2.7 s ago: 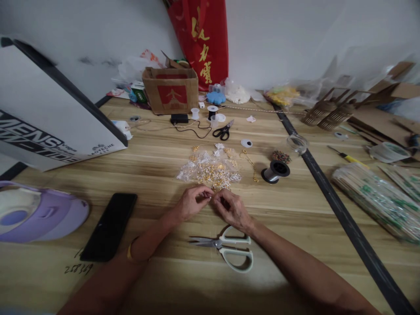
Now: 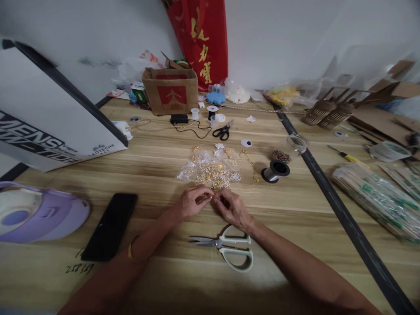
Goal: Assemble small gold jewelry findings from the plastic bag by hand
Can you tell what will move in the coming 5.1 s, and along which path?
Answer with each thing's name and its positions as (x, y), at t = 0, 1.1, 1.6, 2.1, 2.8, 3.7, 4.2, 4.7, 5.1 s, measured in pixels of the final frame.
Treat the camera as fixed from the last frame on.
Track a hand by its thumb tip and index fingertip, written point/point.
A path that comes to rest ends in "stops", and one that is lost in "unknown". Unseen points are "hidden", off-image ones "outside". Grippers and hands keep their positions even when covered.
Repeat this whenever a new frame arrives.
thin strand with small gold beads: (213, 197) (211, 200) (209, 199) (209, 202) stops
left hand: (210, 198)/(213, 198) (210, 201)/(209, 202) (209, 200)/(205, 200) stops
right hand: (216, 200)/(215, 202) (215, 202)/(214, 203) (230, 182)/(225, 189) (232, 181)/(227, 188) (209, 207)/(209, 205) (212, 204)/(211, 207) stops

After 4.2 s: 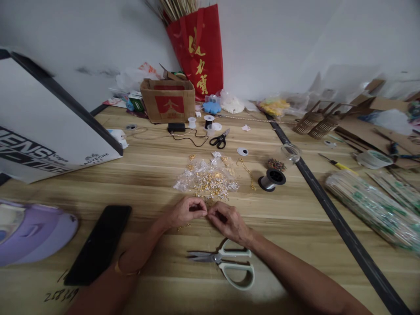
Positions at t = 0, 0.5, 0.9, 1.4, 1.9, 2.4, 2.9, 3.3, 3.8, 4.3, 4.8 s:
right hand: (210, 216)/(209, 219) (210, 216)/(210, 219) (211, 216)/(210, 219) (211, 216)/(210, 219) (211, 216)/(210, 219) (211, 216)/(211, 219) (211, 216)/(210, 219) (211, 216)/(210, 220) (212, 215)/(211, 218) (215, 209)/(213, 210) (229, 207)/(229, 210)

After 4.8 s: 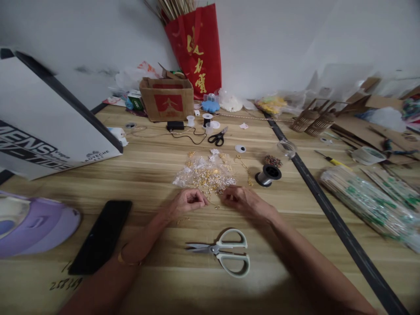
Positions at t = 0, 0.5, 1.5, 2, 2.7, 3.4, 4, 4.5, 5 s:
right hand: (226, 201)/(226, 204) (224, 203)/(226, 207) (224, 205)/(224, 207) (223, 204)/(226, 208) (238, 204)/(235, 207) (225, 205)/(225, 208) (222, 209)/(223, 212) (220, 207)/(219, 209) (216, 208)/(216, 210)

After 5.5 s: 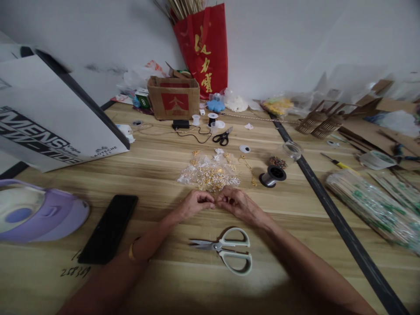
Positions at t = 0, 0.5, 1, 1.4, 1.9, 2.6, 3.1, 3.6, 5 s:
right hand: (219, 203)/(218, 205) (217, 202)/(218, 204) (220, 203)/(212, 196) (219, 208)/(212, 204) (217, 205)/(218, 206) (216, 205)/(215, 202) (216, 205)/(213, 205) (217, 204)/(215, 207) (219, 202)/(218, 206)

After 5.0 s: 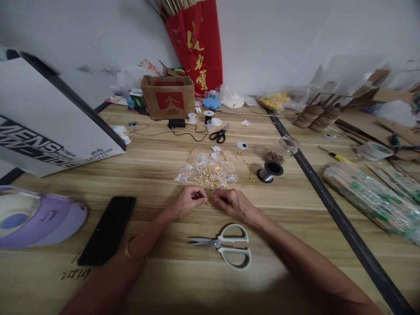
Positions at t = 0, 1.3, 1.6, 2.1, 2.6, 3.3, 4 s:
left hand: (208, 201)/(205, 201) (202, 210)/(201, 211) (202, 210)/(202, 211) (202, 208)/(203, 209) stops

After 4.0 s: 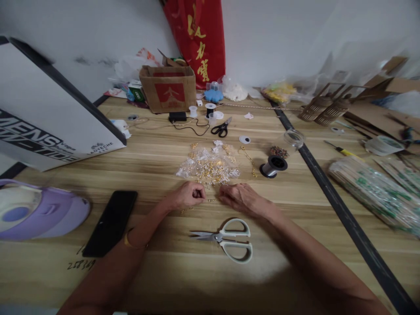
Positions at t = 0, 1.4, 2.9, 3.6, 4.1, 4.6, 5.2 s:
thin strand with small gold beads: (207, 199) (206, 196) (192, 205) (196, 202) (203, 198) stops
left hand: (202, 201)/(203, 201) (208, 196)/(206, 196) (189, 207)/(190, 207) (193, 202)/(194, 206) (202, 198)/(202, 199) stops
right hand: (221, 197)/(225, 198) (206, 199)/(207, 192) (206, 201)/(206, 204) stops

